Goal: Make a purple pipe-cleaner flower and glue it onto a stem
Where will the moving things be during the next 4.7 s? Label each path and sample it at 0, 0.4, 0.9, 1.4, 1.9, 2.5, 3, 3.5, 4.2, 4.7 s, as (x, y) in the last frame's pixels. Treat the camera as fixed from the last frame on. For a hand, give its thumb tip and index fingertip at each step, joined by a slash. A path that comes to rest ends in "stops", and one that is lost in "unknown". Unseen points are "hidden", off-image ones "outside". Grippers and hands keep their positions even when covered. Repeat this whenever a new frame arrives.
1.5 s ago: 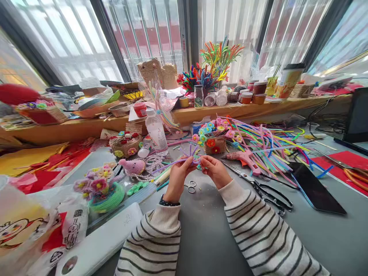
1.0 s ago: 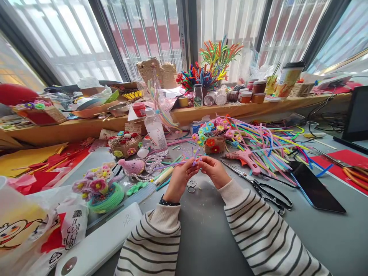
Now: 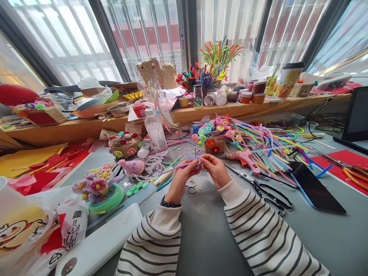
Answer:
right hand: (201, 160)/(200, 159) (202, 159)/(201, 159) (202, 159)/(203, 157) (201, 163)/(198, 163) (201, 165)/(198, 165) (201, 164)/(198, 165) (202, 165)/(197, 160) (202, 163)/(199, 164) (201, 164)/(203, 167) (201, 161)/(201, 162)

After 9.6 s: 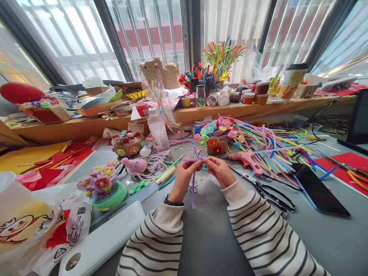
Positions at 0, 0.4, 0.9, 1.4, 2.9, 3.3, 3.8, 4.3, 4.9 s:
left hand: (202, 162)/(202, 163) (201, 161)/(202, 161) (202, 162)/(203, 161) (207, 165)/(206, 168) (198, 161)/(199, 160) (196, 160)/(196, 159) (197, 160)/(197, 160) (199, 161)/(200, 160) (199, 162)/(199, 158)

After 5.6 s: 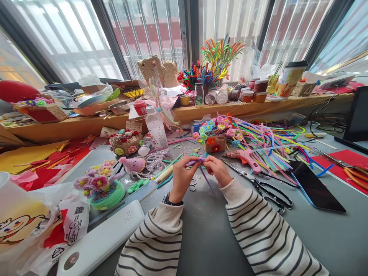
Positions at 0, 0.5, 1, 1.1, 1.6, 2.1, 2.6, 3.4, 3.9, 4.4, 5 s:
left hand: (202, 163)/(202, 160) (199, 160)/(197, 158) (199, 162)/(198, 159) (199, 161)/(199, 159) (198, 160)/(199, 158) (190, 152)/(198, 158) (197, 159)/(200, 157) (198, 161)/(195, 159) (198, 164)/(194, 162) (201, 168)/(198, 166) (197, 163)/(194, 161)
right hand: (203, 163)/(206, 166) (202, 160)/(202, 162) (202, 161)/(198, 161) (202, 161)/(199, 161) (206, 154)/(203, 160) (204, 157)/(205, 161) (202, 158)/(205, 163) (204, 157)/(205, 160) (202, 160)/(202, 156) (202, 161)/(203, 162) (203, 159)/(202, 158)

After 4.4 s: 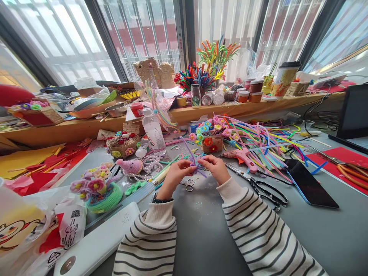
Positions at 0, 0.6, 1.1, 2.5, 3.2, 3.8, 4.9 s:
left hand: (198, 168)/(195, 166) (194, 163)/(191, 162) stops

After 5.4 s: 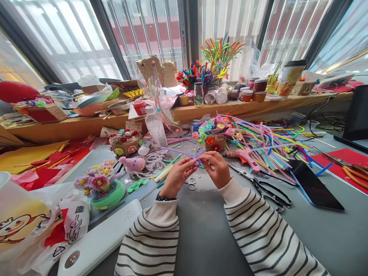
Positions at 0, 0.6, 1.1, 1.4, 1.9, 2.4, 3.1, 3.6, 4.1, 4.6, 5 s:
left hand: (195, 161)/(193, 159) (196, 161)/(193, 160) (198, 164)/(198, 160) (199, 164)/(203, 163) (194, 159)/(194, 156) (197, 160)/(197, 159) (197, 160)/(196, 157) (197, 161)/(193, 156) (197, 160)/(191, 156) (192, 157)/(189, 155) (198, 162)/(195, 159)
right hand: (203, 161)/(199, 159) (202, 161)/(199, 162) (201, 162)/(203, 165) (202, 163)/(206, 165) (204, 159)/(201, 158) (202, 161)/(199, 161) (204, 156)/(202, 159) (201, 158)/(201, 161) (201, 160)/(201, 162) (205, 154)/(204, 159) (199, 160)/(201, 153)

